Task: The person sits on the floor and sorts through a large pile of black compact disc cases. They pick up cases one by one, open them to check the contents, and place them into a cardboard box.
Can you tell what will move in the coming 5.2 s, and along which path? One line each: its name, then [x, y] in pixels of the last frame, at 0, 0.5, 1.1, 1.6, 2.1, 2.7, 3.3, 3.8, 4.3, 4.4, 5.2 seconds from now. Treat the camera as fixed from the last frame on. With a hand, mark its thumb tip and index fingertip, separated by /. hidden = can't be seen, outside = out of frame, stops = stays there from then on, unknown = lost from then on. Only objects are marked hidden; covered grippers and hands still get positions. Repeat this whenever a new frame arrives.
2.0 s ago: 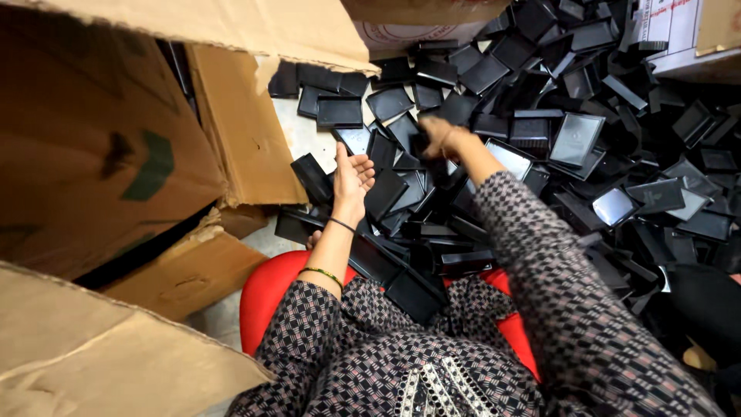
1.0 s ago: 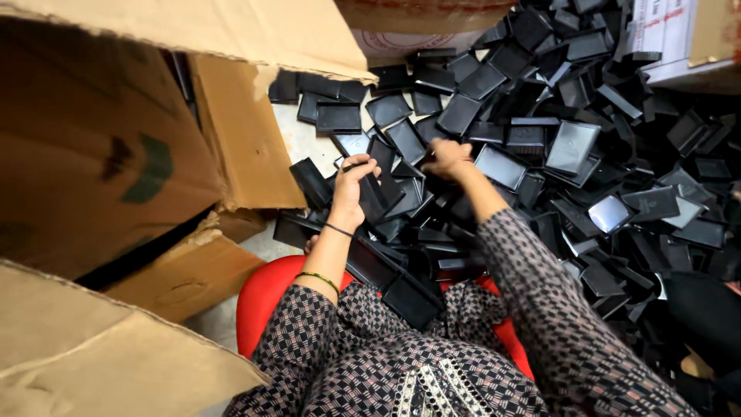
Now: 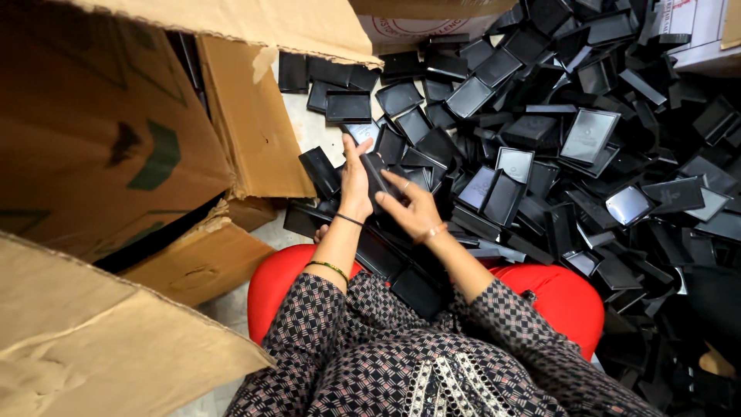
black plastic case half: [373, 181] [392, 190] [520, 15] hidden hidden hidden hidden hidden hidden hidden hidden
black plastic case half: [381, 180] [397, 186] [523, 14] hidden hidden hidden hidden hidden hidden hidden hidden
black plastic case half: hidden hidden hidden [460, 101] [386, 176] [395, 172] [385, 174] [388, 169] [400, 166] [404, 177] hidden
black plastic case half: hidden hidden hidden hidden [447, 110] [406, 172] [391, 173] [391, 168] [403, 166] [406, 177] hidden
left hand: [342, 139]/[373, 141] [363, 141]/[371, 164] [340, 143]/[369, 153] [361, 146]/[377, 156] [391, 165]/[381, 140] [407, 162]/[398, 147] [356, 137]/[388, 134] [384, 150]/[385, 129] [391, 144]/[387, 165] [393, 148]/[384, 168] [344, 138]/[366, 143]
right hand: [379, 201]/[386, 171] [396, 206]/[403, 195] [509, 32]/[535, 7] [452, 121]/[471, 88] [436, 124]/[444, 99] [394, 191]/[414, 157] [385, 189]/[401, 167] [409, 174]/[403, 169] [421, 187]/[419, 189] [416, 195]/[414, 204] [400, 137]/[415, 116]

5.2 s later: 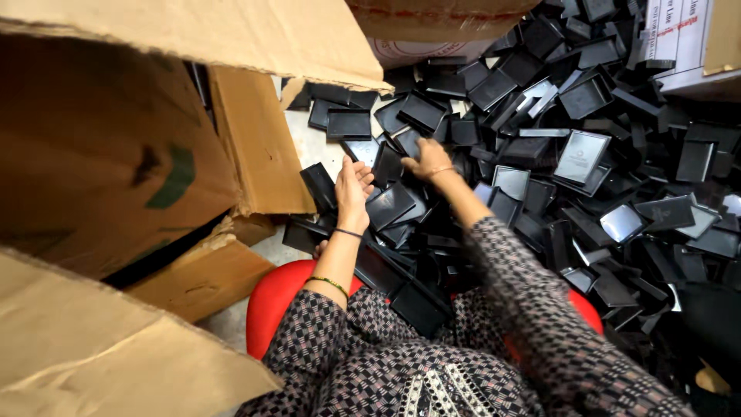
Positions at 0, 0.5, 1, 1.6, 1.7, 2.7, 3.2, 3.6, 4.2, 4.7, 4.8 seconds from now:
black plastic case half: [409, 144] [400, 139] [379, 199] [380, 194] [380, 198] [449, 35] hidden hidden hidden hidden hidden
black plastic case half: hidden hidden [513, 154] [388, 193] [385, 196] [451, 36] hidden hidden hidden hidden hidden
black plastic case half: hidden hidden hidden hidden hidden [435, 165] [443, 162] [401, 205] [400, 206] [393, 188] [387, 191]
black plastic case half: hidden hidden hidden hidden hidden hidden hidden hidden [420, 169] [403, 183] [394, 187]
left hand: [343, 155]/[365, 159] [373, 160]/[369, 168] [362, 154]/[375, 165] [351, 153]/[384, 169] [345, 154]/[381, 166] [347, 154]/[376, 167] [363, 155]/[377, 167] [399, 178]/[404, 159] [371, 157]/[395, 154] [360, 154]/[397, 152] [347, 155]/[388, 154]
right hand: [398, 154]/[413, 134] [396, 160]/[400, 156] [485, 151]/[523, 128] [382, 212]/[389, 183] [381, 220]/[387, 187] [468, 67]/[476, 55] [429, 151]/[436, 143] [429, 178]/[432, 167] [451, 189]/[455, 191] [402, 210]/[413, 172] [392, 208]/[400, 177]

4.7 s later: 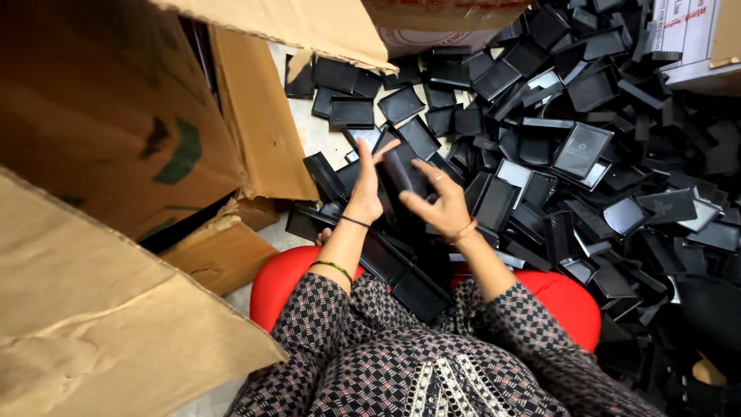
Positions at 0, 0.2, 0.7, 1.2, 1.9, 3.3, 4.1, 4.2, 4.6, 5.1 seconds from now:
black plastic case half: [396, 176] [390, 179] [395, 181] outside hidden hidden hidden hidden hidden hidden
black plastic case half: [405, 171] [397, 176] [397, 177] outside hidden hidden hidden hidden hidden hidden
black plastic case half: hidden hidden hidden hidden [408, 188] [391, 179] [401, 217] [402, 218] [428, 204] [420, 203]
black plastic case half: hidden hidden hidden hidden [478, 190] [399, 177] [407, 216] [409, 218] [431, 201] [422, 200]
left hand: [363, 142]/[400, 141] [351, 143]/[391, 143] [348, 142]/[379, 160] [336, 145]/[370, 156] [396, 166]/[407, 167] [383, 163]/[390, 166] [382, 160]/[406, 182] [380, 160]/[401, 183] [407, 164]/[402, 183] [409, 151]/[395, 177]
right hand: [404, 198]/[416, 161] [395, 196]/[403, 166] [401, 202]/[410, 191] [501, 44]/[498, 35] [459, 196]/[480, 169] [392, 203]/[421, 164] [406, 244]/[415, 213] [406, 249]/[416, 215] [434, 229]/[438, 219] [439, 200]/[436, 194]

